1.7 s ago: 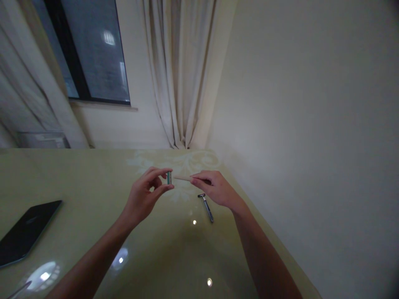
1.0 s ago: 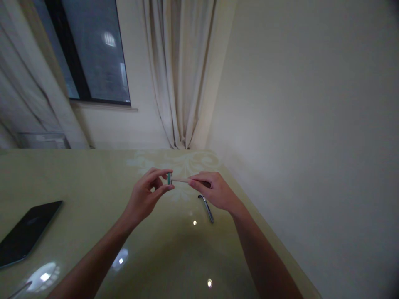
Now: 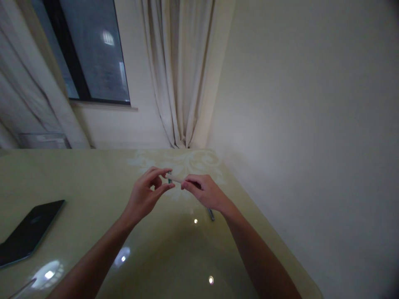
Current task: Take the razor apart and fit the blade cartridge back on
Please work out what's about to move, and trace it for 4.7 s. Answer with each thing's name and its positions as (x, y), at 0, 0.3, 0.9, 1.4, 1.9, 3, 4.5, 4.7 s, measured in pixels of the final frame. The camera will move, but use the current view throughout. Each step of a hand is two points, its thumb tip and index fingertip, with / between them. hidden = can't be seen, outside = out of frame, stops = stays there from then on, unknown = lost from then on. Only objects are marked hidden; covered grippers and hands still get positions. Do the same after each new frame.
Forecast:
right hand: (183, 182)/(183, 190) (183, 179)/(180, 189) (184, 179)/(189, 191) (184, 182)/(188, 193) (185, 182)/(189, 193) stops

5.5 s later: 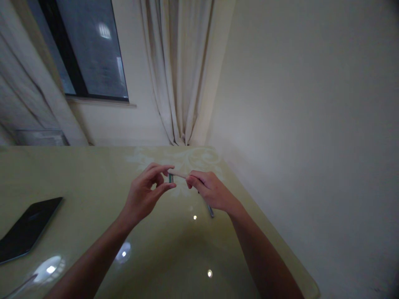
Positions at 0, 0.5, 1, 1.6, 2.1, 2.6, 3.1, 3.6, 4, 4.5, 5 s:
white toothbrush: (189, 177) (191, 176) (186, 181) (189, 179) (187, 179) (188, 178) (187, 180) (187, 181) (189, 180) (188, 182) (187, 185)

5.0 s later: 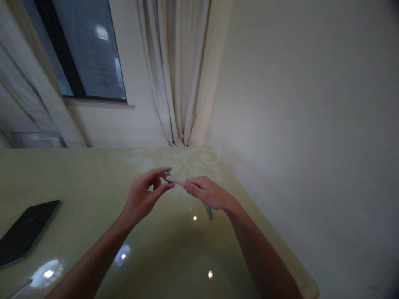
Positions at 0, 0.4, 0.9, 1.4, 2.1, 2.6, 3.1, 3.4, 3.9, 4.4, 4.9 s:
green razor blade cartridge: (168, 176) (170, 178) (171, 179) (173, 180) (198, 200) (212, 194) (189, 197) (195, 199) (210, 198) (204, 199) (204, 197)
white toothbrush: (186, 186) (189, 181) (188, 180) (189, 185) (226, 187) (228, 189) (219, 194) (215, 195) (222, 194) (226, 196) (227, 195)
left hand: (172, 182)/(171, 169) (173, 183)/(172, 170) (174, 183)/(173, 171) (176, 185)/(175, 171) (200, 204)/(199, 193) (214, 199)/(212, 191) (190, 200)/(189, 193) (196, 203)/(194, 196) (213, 201)/(210, 193) (206, 204)/(204, 194) (206, 203)/(202, 191)
right hand: (184, 182)/(194, 194) (185, 181)/(196, 193) (185, 179)/(195, 190) (186, 181)/(196, 193) (222, 182)/(220, 195) (224, 188)/(222, 191) (217, 195)/(215, 199) (215, 197)/(213, 200) (222, 194)/(221, 194) (226, 195)/(224, 195) (226, 191)/(225, 192)

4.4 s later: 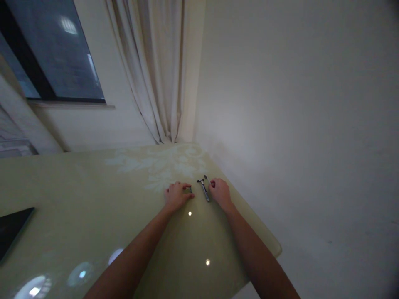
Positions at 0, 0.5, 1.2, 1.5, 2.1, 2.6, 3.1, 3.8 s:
green razor blade cartridge: (190, 190) (190, 188) (190, 191) (190, 189) (147, 197) (123, 205) hidden hidden
white toothbrush: (211, 184) (211, 185) (210, 186) (211, 183) (180, 184) (135, 198) (156, 194) (152, 200)
silver and black razor handle: (205, 191) (205, 191) (205, 191) (205, 190) (179, 189) (139, 202) (140, 209) (151, 187)
dark razor blade cartridge: (201, 180) (201, 180) (201, 180) (200, 179) (175, 181) (137, 195) (137, 194) (151, 172)
left hand: (193, 194)/(190, 186) (192, 194)/(189, 184) (177, 199)/(181, 192) (192, 194)/(189, 187) (147, 200)/(149, 194) (121, 208)/(124, 202) (135, 201)/(133, 208) (154, 183)/(150, 191)
right hand: (211, 185)/(210, 184) (211, 181)/(210, 182) (212, 186)/(208, 185) (206, 184)/(207, 186) (177, 187)/(180, 189) (135, 203)/(141, 199) (164, 195)/(160, 194) (151, 175)/(152, 185)

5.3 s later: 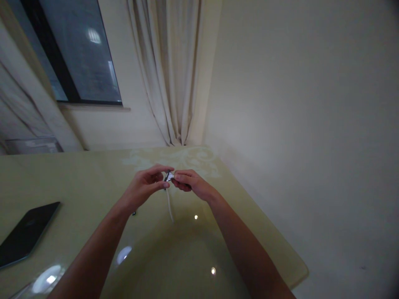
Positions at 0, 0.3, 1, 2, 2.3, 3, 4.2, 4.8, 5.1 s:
green razor blade cartridge: (134, 213) (134, 213) (134, 213) (134, 213) (134, 213) (134, 213) (134, 210) (178, 180) (180, 181)
silver and black razor handle: (180, 179) (180, 179) (179, 181) (180, 178) (197, 167) (209, 163) (192, 176) stops
dark razor blade cartridge: (166, 177) (166, 177) (165, 179) (167, 178) (182, 184) (206, 191) hidden hidden hidden
left hand: (171, 183)/(173, 171) (171, 185)/(172, 172) (170, 189)/(172, 173) (172, 186)/(173, 170) (186, 189)/(186, 178) (210, 197)/(207, 192) (132, 216)/(133, 209) (174, 188)/(175, 176) (176, 188)/(176, 177)
right hand: (173, 177)/(177, 186) (173, 178)/(177, 186) (172, 178)/(174, 189) (174, 176)/(180, 185) (190, 162)/(195, 172) (205, 154)/(203, 165) (187, 166)/(187, 178) (179, 176)/(178, 181) (178, 181)/(177, 181)

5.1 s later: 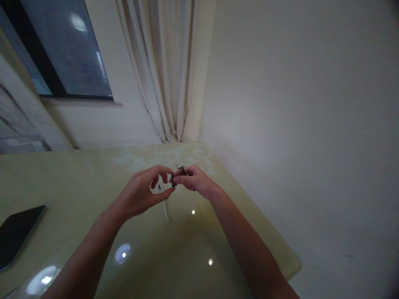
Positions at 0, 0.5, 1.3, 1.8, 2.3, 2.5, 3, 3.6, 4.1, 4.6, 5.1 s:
green razor blade cartridge: (173, 181) (173, 177) (171, 171) (170, 174) (165, 170) (162, 169) (161, 170) (162, 171) (162, 171) stops
left hand: (170, 188)/(171, 176) (169, 170)/(168, 176) (173, 174)/(172, 176) (177, 181)/(175, 167) (172, 176)/(172, 164) (169, 176)/(169, 163) (169, 178)/(170, 162) (170, 177)/(170, 163) (170, 179)/(170, 164) (171, 182)/(172, 168) (171, 183)/(172, 167)
right hand: (173, 180)/(172, 179) (172, 179)/(176, 178) (173, 175)/(176, 174) (171, 172)/(174, 177) (180, 163)/(174, 178) (177, 166)/(175, 183) (174, 169)/(170, 186) (174, 171)/(175, 185) (174, 171)/(177, 185) (174, 174)/(185, 187) (173, 174)/(183, 187)

